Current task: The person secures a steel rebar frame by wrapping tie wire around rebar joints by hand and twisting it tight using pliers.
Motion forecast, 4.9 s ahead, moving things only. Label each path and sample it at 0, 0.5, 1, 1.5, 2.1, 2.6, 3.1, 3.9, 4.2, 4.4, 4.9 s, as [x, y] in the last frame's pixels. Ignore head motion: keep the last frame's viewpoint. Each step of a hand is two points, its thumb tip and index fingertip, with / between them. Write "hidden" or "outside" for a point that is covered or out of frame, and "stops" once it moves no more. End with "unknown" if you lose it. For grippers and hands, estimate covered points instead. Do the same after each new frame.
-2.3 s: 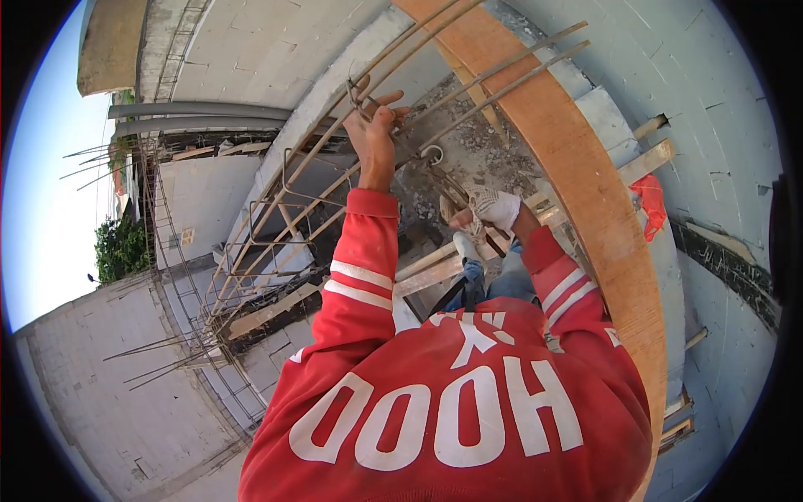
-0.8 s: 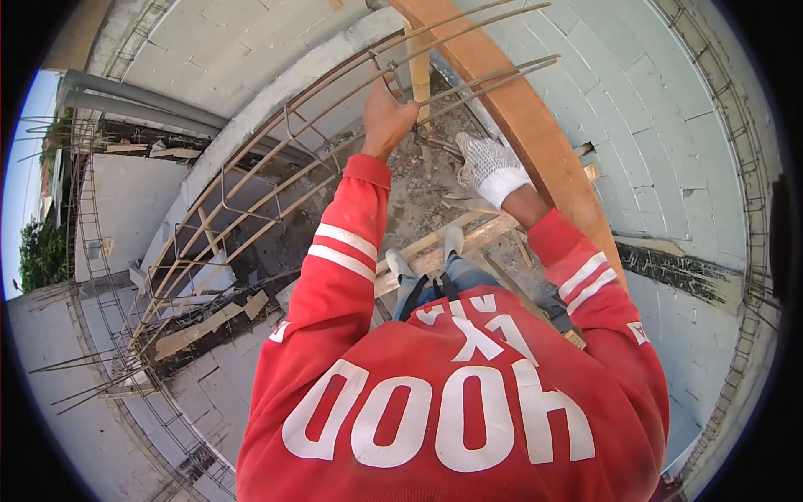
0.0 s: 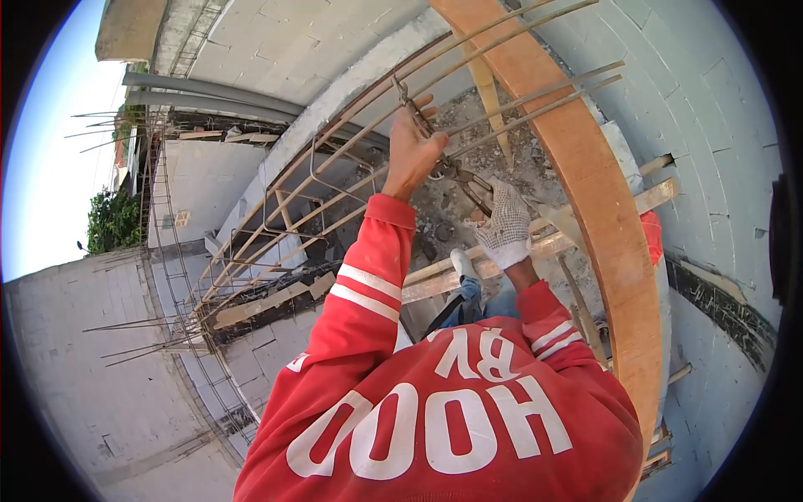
long steel tie-wire pliers: [468, 184] [477, 181] [487, 198] [480, 211] [519, 215] [499, 230] [504, 227] [520, 217] [493, 228] [482, 254] [498, 245]
left hand: [441, 134]/[426, 98] [444, 133]/[426, 98] [448, 133]/[431, 99] [464, 127]/[414, 84] [504, 171]/[512, 184] [513, 185]/[527, 190] [501, 179]/[513, 186] [508, 188]/[511, 188] [495, 186]/[503, 189] [503, 180]/[489, 195] [505, 215]/[490, 205]
right hand: [475, 215]/[488, 181] [488, 194]/[492, 185] [494, 228]/[500, 203] [488, 254]/[481, 259] [513, 230]/[523, 208] [494, 258]/[496, 258] [519, 233]/[500, 256] [507, 246]/[502, 234] [484, 259]/[484, 268] [471, 262]/[464, 265] [477, 264]/[478, 251]

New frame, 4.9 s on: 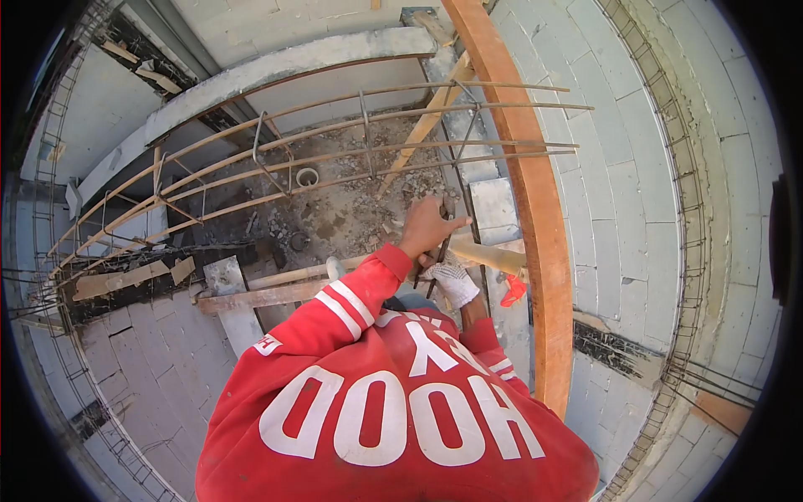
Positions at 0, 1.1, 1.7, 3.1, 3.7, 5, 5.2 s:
long steel tie-wire pliers: [443, 248] [424, 156] hidden hidden hidden [377, 177] [377, 177]
thin length of tie wire: hidden hidden hidden [101, 424] [81, 435] [154, 338] [154, 332]
left hand: [466, 223]/[447, 213] [281, 158]/[265, 146] [289, 145]/[274, 142] [98, 415]/[101, 418] [77, 432]/[77, 432] [162, 340]/[161, 335] [154, 341]/[155, 337]
right hand: [424, 262]/[418, 252] [422, 139]/[428, 131] [390, 123]/[409, 104] [209, 181]/[223, 163] [270, 122]/[290, 108] [148, 336]/[148, 335] [155, 331]/[156, 323]

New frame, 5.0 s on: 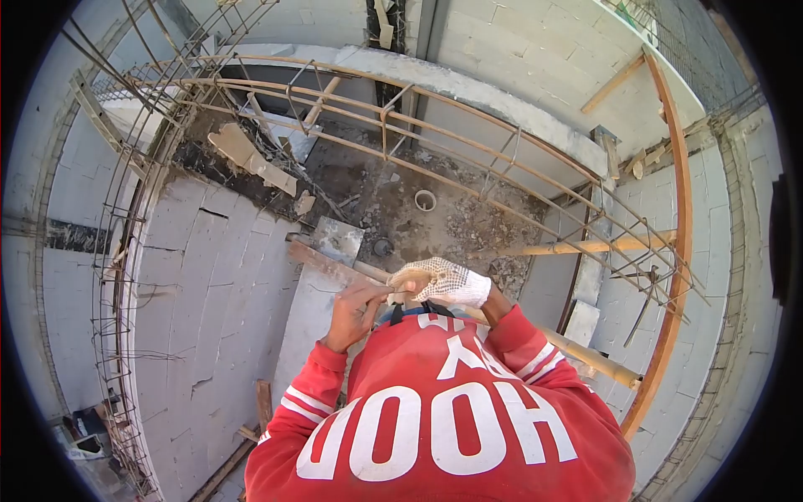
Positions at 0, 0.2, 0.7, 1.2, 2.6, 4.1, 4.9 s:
thin length of tie wire: [389, 292] [389, 284] [426, 261] [467, 286] [385, 187] [392, 157] [392, 192]
left hand: [383, 297]/[389, 291] [357, 287]/[360, 282] [420, 239]/[415, 228] [414, 129]/[421, 94] [390, 150]/[390, 152] [391, 163]/[388, 157] [391, 166]/[386, 160]
right hand: [411, 292]/[394, 287] [427, 293]/[422, 282] [432, 276]/[429, 266] [464, 281]/[460, 256] [388, 183]/[397, 169] [400, 146]/[405, 141] [380, 226]/[390, 208]

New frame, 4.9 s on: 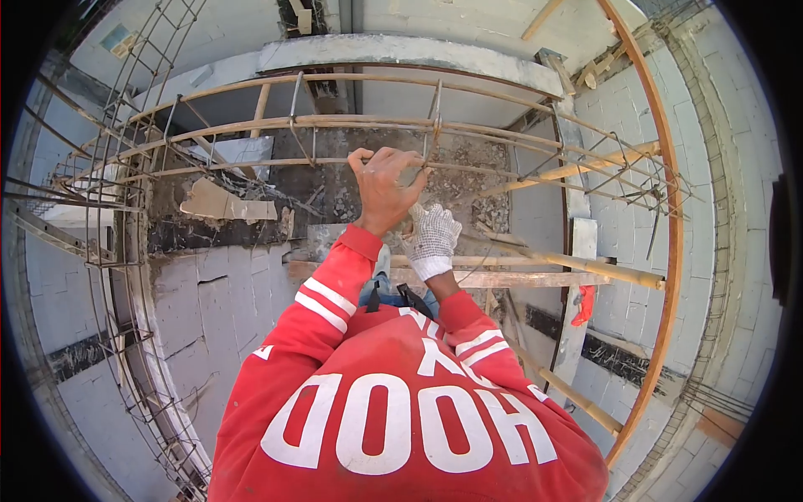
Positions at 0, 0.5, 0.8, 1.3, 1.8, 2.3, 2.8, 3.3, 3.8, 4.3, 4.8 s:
thin length of tie wire: [423, 195] [421, 185] [423, 207] [419, 205] [418, 195] [414, 192] [428, 177] [419, 180] [422, 167] hidden hidden
left hand: [424, 171]/[418, 167] [426, 172]/[419, 167] [424, 175]/[419, 170] [423, 171]/[419, 166] [420, 170]/[417, 174] [400, 184]/[419, 175] [425, 184]/[420, 170] [424, 183]/[421, 155] [440, 141]/[439, 101] [426, 140]/[433, 109] [408, 139]/[410, 98]
right hand: [412, 230]/[416, 208] [405, 230]/[415, 222] [409, 240]/[415, 255] [403, 278]/[399, 235] [425, 199]/[420, 167] [411, 205]/[415, 199] [439, 176]/[433, 179] [418, 198]/[425, 187] [421, 182]/[422, 186] [630, 214]/[643, 219] [642, 222]/[654, 222]

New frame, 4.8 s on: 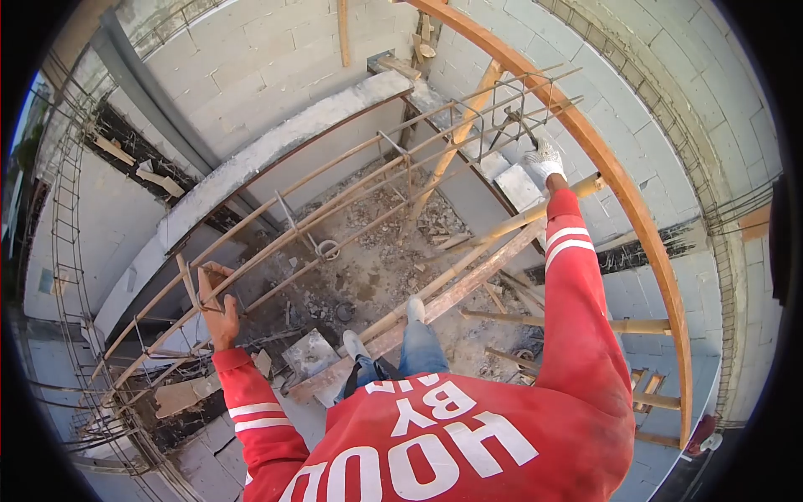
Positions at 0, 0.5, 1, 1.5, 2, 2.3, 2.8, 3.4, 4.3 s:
long steel tie-wire pliers: [524, 131] [605, 146] [441, 308] [304, 330] [286, 329] [288, 329] [285, 335] [261, 337] [285, 339]
thin length of tie wire: hidden hidden hidden hidden [270, 318] [272, 321] [264, 313] [245, 329] [264, 312]
left hand: [228, 298]/[209, 266] [229, 295]/[214, 269] [245, 282]/[221, 270] [247, 278]/[223, 269] [248, 276]/[221, 264] [249, 277]/[226, 265] [245, 280]/[224, 267] [244, 279]/[224, 263] [240, 279]/[223, 270]
right hand: [526, 152]/[541, 138] [591, 146]/[592, 156] [429, 311]/[428, 281] [329, 352]/[320, 313] [319, 329]/[303, 304] [305, 343]/[305, 319] [307, 351]/[305, 326] [302, 354]/[293, 321] [316, 362]/[310, 330]

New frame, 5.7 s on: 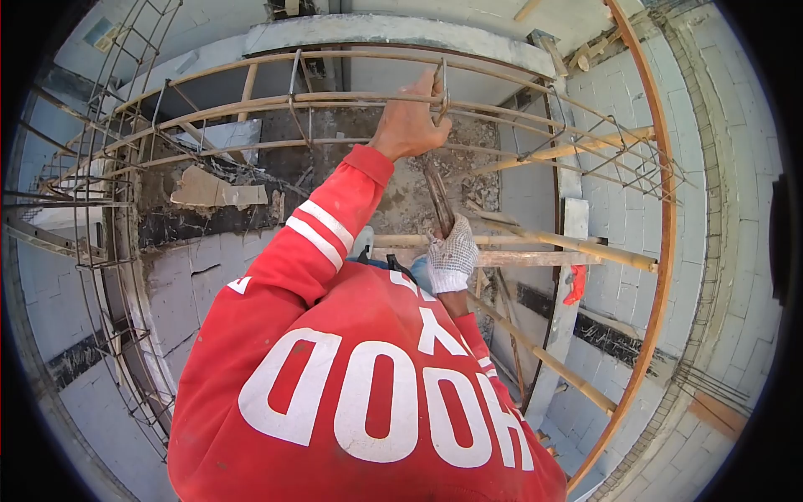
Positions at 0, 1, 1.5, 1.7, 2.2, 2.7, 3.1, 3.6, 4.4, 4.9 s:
long steel tie-wire pliers: [438, 198] [424, 207] [420, 194] [413, 198] [418, 211] [437, 242] [472, 249] [462, 259] [547, 226] [630, 226]
thin length of tie wire: hidden hidden [405, 155] [406, 156] [407, 160] [429, 209] [447, 189] [374, 203] [331, 211] [397, 224]
left hand: [443, 120]/[434, 94] [443, 117]/[432, 90] [441, 114]/[430, 94] [441, 114]/[430, 95] [441, 115]/[433, 95] [454, 225]/[452, 198] [464, 200]/[458, 199] [379, 198]/[376, 215] [332, 209]/[331, 213] [403, 223]/[401, 228]
right hand: [431, 229]/[450, 219] [404, 260]/[438, 221] [417, 222]/[424, 227] [397, 234]/[407, 233] [424, 262]/[406, 256] [436, 269]/[443, 259] [485, 284]/[483, 268] [473, 289]/[473, 277] [502, 255]/[513, 235] [621, 195]/[618, 191]

